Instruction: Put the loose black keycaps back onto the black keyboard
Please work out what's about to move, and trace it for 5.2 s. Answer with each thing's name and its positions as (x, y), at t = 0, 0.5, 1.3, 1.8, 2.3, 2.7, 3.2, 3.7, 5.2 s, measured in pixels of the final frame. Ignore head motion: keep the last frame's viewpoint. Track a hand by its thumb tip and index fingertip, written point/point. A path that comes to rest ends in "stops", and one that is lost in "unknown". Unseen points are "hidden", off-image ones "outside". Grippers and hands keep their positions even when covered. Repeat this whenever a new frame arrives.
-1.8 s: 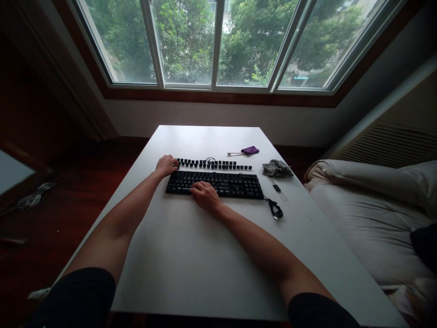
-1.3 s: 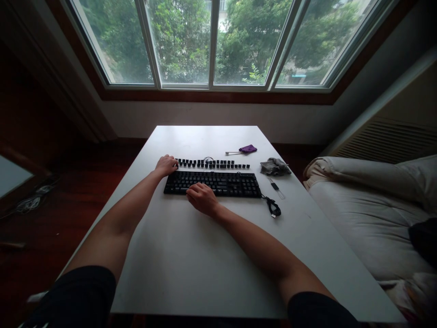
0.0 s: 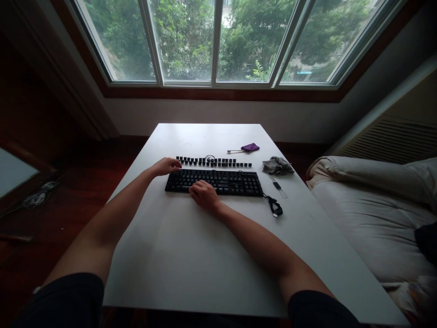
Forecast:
left hand: (179, 170)/(181, 169) (181, 176)/(182, 175) (180, 176)/(182, 174) (181, 177)/(183, 175) (178, 173)/(182, 169) (189, 185)/(185, 171) (187, 182)/(185, 171) (172, 166)/(175, 164) (176, 176)/(179, 175)

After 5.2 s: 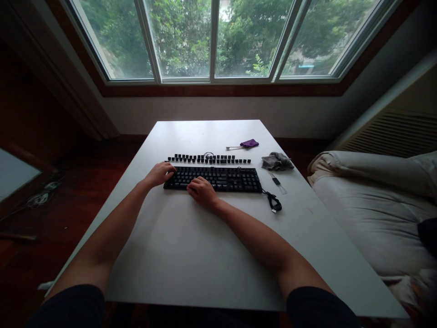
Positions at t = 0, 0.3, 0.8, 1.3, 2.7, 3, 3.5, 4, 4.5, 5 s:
black keycap: (165, 163) (165, 163) (165, 163) hidden (168, 162) (167, 168) (170, 170) (170, 171) hidden hidden
left hand: (173, 173)/(176, 173) (173, 174)/(176, 173) (174, 174)/(176, 173) (171, 157)/(169, 164) (167, 165)/(167, 162) (167, 169)/(168, 166) (171, 173)/(171, 172) (170, 174)/(171, 173) (166, 163)/(165, 167) (172, 162)/(167, 168)

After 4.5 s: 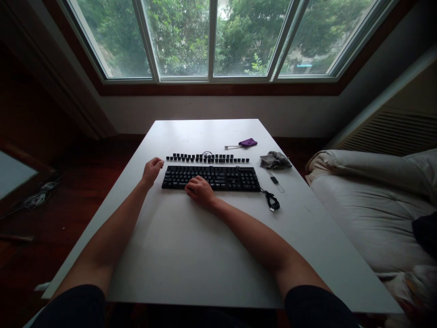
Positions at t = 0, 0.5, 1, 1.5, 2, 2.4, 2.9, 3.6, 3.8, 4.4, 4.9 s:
black keycap: (167, 159) (167, 159) (167, 158) (165, 160) (162, 164) (160, 166) (162, 167) (168, 167) stops
left hand: (164, 163)/(163, 166) (170, 161)/(165, 167) (168, 161)/(169, 156) (166, 162)/(167, 160) (164, 166)/(164, 165) (159, 170)/(163, 166) (164, 168)/(166, 165) (167, 167)/(168, 167) stops

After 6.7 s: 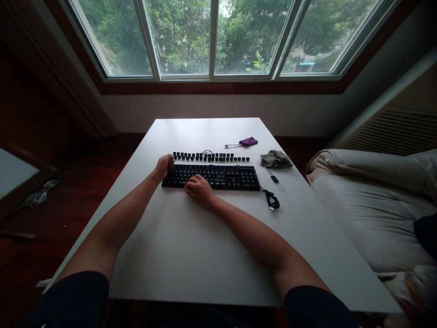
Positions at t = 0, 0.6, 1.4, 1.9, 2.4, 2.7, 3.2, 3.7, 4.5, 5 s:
black keycap: hidden (169, 157) (172, 162) (173, 166) (173, 166) hidden hidden hidden hidden hidden
left hand: (173, 157)/(168, 161) (172, 160)/(173, 155) (172, 163)/(174, 162) (172, 168)/(174, 167) (172, 169)/(174, 167) (169, 154)/(166, 159) (178, 156)/(177, 162) (176, 159)/(177, 155) (176, 163)/(177, 163) (177, 168)/(177, 167)

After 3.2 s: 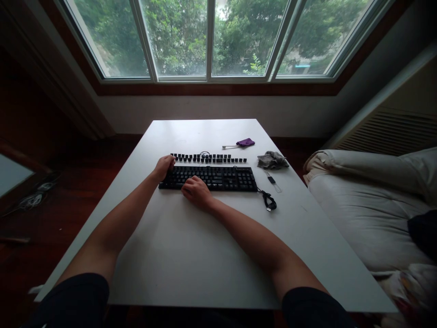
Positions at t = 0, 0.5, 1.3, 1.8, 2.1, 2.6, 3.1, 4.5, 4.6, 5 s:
left hand: (174, 158)/(173, 163) (172, 160)/(173, 157) (173, 165)/(173, 165) (173, 170)/(174, 169) (172, 171)/(173, 170) (170, 155)/(167, 159) (176, 157)/(173, 161) (177, 170)/(178, 169) stops

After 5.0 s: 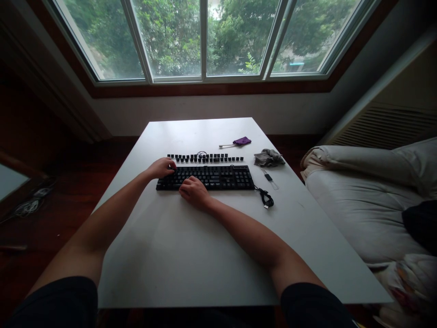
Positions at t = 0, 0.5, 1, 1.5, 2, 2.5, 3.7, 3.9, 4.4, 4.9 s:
black keycap: (177, 160) (177, 160) (177, 160) (177, 160) (177, 160) (177, 160) (176, 169) stops
left hand: (174, 172)/(176, 170) (173, 172)/(174, 171) (172, 173)/(174, 171) (172, 154)/(167, 159) (176, 157)/(174, 161) (178, 163)/(179, 159) (176, 171)/(179, 169) stops

